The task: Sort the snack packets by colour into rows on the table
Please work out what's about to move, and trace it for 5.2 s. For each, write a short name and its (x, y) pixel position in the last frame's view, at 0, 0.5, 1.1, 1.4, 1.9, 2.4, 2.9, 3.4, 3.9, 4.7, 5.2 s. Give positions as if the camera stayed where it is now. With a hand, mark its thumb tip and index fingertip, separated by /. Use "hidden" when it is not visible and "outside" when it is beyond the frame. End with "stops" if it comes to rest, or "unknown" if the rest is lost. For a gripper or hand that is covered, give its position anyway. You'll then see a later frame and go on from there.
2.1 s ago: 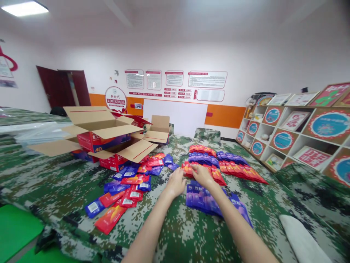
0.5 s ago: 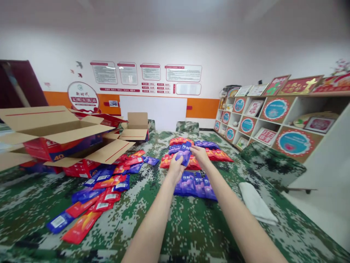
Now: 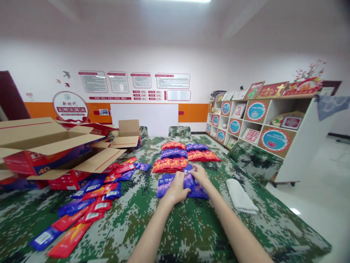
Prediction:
purple snack packet: (144, 167) (144, 167) (144, 167) (144, 167) (144, 167) (144, 167) (141, 166) (144, 168) (167, 175) (199, 185) (197, 186)
left hand: (189, 191)/(188, 174) (191, 195)/(189, 185) (190, 193)/(191, 188) (188, 193)/(191, 192) (186, 191)/(187, 191) (144, 173)/(141, 164) (143, 173)/(138, 166) (147, 169)/(145, 164) (168, 178)/(169, 169) (204, 196)/(201, 180) (202, 198)/(199, 184)

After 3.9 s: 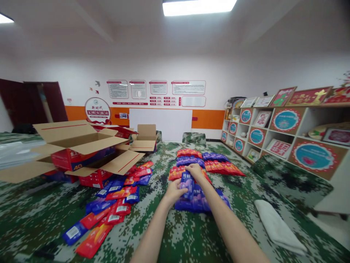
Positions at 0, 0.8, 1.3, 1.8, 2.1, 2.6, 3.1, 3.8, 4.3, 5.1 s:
purple snack packet: (186, 186) (223, 202) (220, 203) hidden hidden hidden hidden hidden hidden hidden
row of purple snack packets: (201, 199) (201, 199) (201, 199) (201, 199) (201, 199) (201, 199) (201, 199) (201, 200) (203, 200) (216, 200)
left hand: (191, 190)/(189, 180) (231, 218)/(226, 198) (229, 219)/(224, 201) (225, 215)/(225, 208) (224, 214)/(223, 209) (225, 214)/(221, 206) (182, 218)/(181, 190) (184, 211)/(188, 198) (187, 212)/(196, 198) (206, 215)/(214, 202)
right hand: (185, 166)/(188, 171) (225, 194)/(220, 193) (224, 194)/(221, 190) (218, 199)/(214, 191) (218, 199)/(214, 191) (218, 195)/(212, 188) (227, 222)/(223, 195) (229, 221)/(223, 200) (228, 220)/(221, 203) (244, 220)/(235, 203)

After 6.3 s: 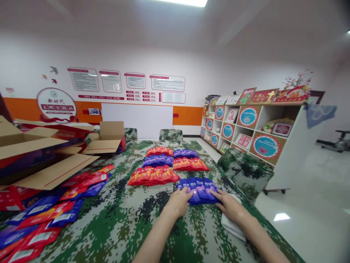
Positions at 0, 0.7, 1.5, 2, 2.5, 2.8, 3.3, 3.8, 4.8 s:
row of purple snack packets: (198, 191) (200, 184) (197, 182) (197, 182) (196, 183) (198, 182) (195, 181) stops
left hand: (189, 205)/(195, 192) (192, 195)/(197, 184) (175, 180)/(182, 175) (173, 182)/(179, 181) (179, 185)/(184, 175) (189, 193)/(193, 181) (187, 189)/(191, 181) (196, 194)/(192, 177) (191, 188)/(192, 178)
right hand: (218, 204)/(212, 190) (218, 196)/(212, 184) (215, 192)/(209, 181) (214, 192)/(209, 181) (214, 192)/(209, 181) (215, 192)/(209, 181) (212, 190)/(206, 178) (210, 190)/(206, 178) (209, 187)/(207, 177)

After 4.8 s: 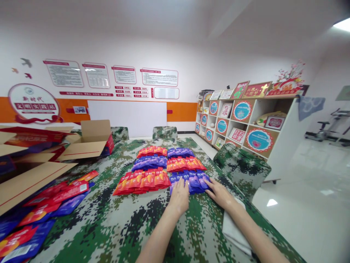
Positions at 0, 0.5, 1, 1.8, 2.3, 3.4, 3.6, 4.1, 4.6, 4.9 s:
purple snack packet: hidden hidden hidden hidden hidden outside outside outside outside (4, 228)
left hand: (187, 194)/(188, 181) (185, 194)/(182, 179) (177, 193)/(183, 183) (149, 186)/(150, 171) (124, 200)/(123, 186) (123, 188)/(127, 181) (116, 187)/(121, 178) (40, 233)/(53, 214) outside outside
right hand: (207, 190)/(204, 179) (199, 187)/(196, 174) (195, 192)/(191, 180) (176, 187)/(172, 177) (166, 194)/(164, 179) (155, 181)/(155, 175) (148, 176)/(150, 166) (65, 218)/(61, 207) unknown

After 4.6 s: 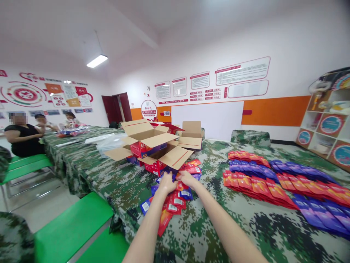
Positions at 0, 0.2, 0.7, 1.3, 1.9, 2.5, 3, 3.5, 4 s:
purple snack packet: (178, 178) (181, 177) (188, 177) (238, 194) (336, 221) outside outside hidden hidden
left hand: (177, 181)/(172, 173) (178, 181)/(175, 175) (187, 178)/(190, 174) (237, 196)/(236, 193) outside/(330, 221) outside outside (255, 196)/(254, 188) (191, 201)/(194, 198)

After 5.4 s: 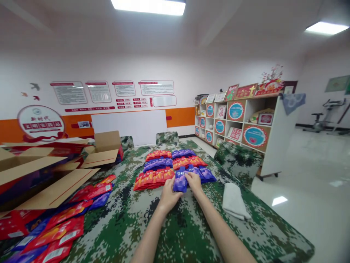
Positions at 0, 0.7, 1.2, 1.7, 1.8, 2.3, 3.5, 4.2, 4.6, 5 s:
purple snack packet: (181, 181) (205, 171) hidden hidden hidden hidden hidden hidden hidden hidden
red snack packet: (69, 213) (69, 213) (69, 213) (69, 213) (69, 213) (69, 213) (100, 215) (138, 217) (138, 215) (141, 215)
left hand: (181, 193)/(177, 176) (210, 177)/(204, 169) (204, 178)/(198, 166) (198, 178)/(194, 167) (193, 177)/(189, 167) (123, 205)/(125, 196) (96, 206)/(98, 201) (130, 198)/(131, 204) (137, 200)/(136, 199) (135, 237)/(139, 206)
right hand: (185, 174)/(183, 172) (207, 165)/(204, 165) (203, 167)/(202, 163) (199, 169)/(197, 164) (194, 166)/(192, 161) (133, 197)/(130, 194) (103, 195)/(98, 190) (132, 195)/(134, 199) (138, 193)/(140, 199) (144, 194)/(144, 193)

